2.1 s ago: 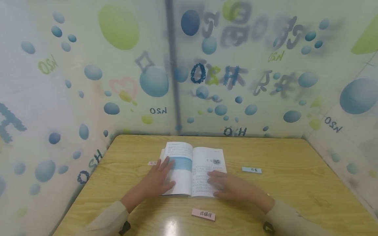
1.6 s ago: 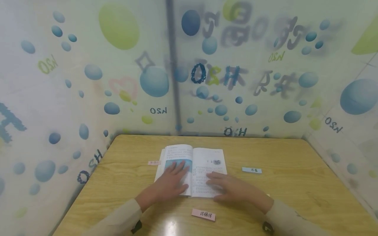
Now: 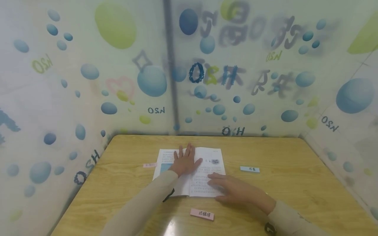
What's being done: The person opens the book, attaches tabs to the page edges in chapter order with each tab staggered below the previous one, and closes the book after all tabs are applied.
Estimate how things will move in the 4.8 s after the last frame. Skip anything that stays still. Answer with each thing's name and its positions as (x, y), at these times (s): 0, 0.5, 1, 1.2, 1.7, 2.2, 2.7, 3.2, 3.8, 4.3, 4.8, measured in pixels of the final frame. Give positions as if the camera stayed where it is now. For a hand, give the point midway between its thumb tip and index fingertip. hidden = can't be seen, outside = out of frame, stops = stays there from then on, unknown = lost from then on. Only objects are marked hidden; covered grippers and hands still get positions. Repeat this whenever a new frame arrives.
blue sticky tab pad: (250, 169) (250, 169) (250, 169) (250, 169) (250, 169) (249, 167) (239, 166) (215, 170) (211, 173) stops
left hand: (194, 152) (196, 162) (193, 176) (193, 181) (193, 184) (193, 183) (193, 173) (205, 172) (203, 175) (201, 176) (200, 176)
right hand: (209, 191) (210, 191) (209, 191) (210, 191) (229, 170) (249, 171) (238, 169) (217, 172) (212, 175) stops

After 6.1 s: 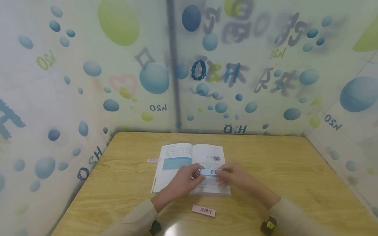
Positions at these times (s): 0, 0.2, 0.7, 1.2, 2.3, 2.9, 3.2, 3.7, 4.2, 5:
blue sticky tab pad: (210, 172) (209, 173) (208, 173) (206, 174) (195, 195) (192, 199) stops
left hand: (202, 175) (203, 175) (201, 176) (201, 178) (184, 197) (176, 192) (185, 184) (202, 177) (206, 175) (217, 160)
right hand: (212, 174) (212, 174) (210, 175) (204, 177) (231, 161) (235, 161) (235, 160) (234, 158) (231, 161) (231, 167)

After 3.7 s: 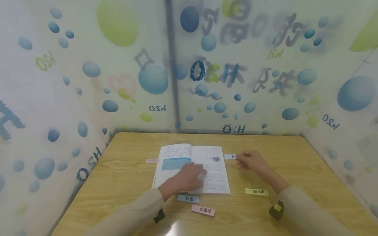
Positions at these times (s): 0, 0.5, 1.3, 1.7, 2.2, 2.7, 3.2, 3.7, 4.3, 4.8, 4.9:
single blue sticky tab: (232, 157) (229, 160) (230, 165) (230, 166) (230, 167) (230, 167) (231, 166) stops
left hand: (201, 177) (205, 175) (217, 159) (219, 158) unknown
right hand: (233, 157) (230, 161) (230, 166) (231, 168) (231, 168) (231, 168) (236, 164) (232, 150) (212, 186) stops

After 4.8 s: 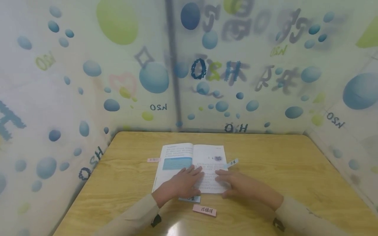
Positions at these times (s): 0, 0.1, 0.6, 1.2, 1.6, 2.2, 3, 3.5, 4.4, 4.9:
single blue sticky tab: (232, 163) (232, 163) (232, 163) (231, 157) (211, 152) (174, 144) (164, 154) (158, 161) stops
left hand: (200, 183) (200, 183) (204, 183) (205, 180) (203, 175) (175, 159) (182, 170) (189, 177) (182, 181) (188, 178)
right hand: (215, 188) (215, 188) (216, 185) (215, 174) (225, 164) (226, 173) (214, 180) (214, 184) (214, 187) (215, 187)

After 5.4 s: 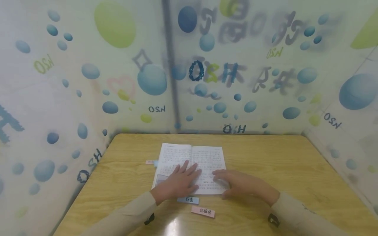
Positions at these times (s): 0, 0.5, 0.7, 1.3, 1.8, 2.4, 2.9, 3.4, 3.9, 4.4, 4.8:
left hand: (197, 179) (200, 178) (204, 178) (208, 183) unknown
right hand: (215, 188) (214, 188) (214, 187) (216, 180) (219, 175) (231, 172) (229, 173) (225, 175) (221, 178) (213, 186) (213, 188)

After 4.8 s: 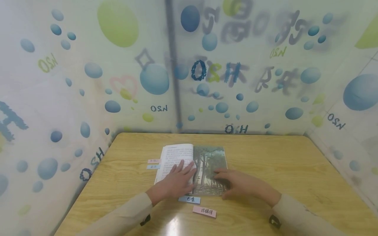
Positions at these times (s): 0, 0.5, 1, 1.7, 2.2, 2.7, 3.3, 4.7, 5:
left hand: (193, 177) (200, 175) (202, 178) (204, 182) (202, 174) (190, 159) (173, 155) (191, 168) (194, 160)
right hand: (214, 188) (216, 186) (218, 182) (217, 178) (226, 166) (232, 170) (230, 171) (210, 190) (210, 190)

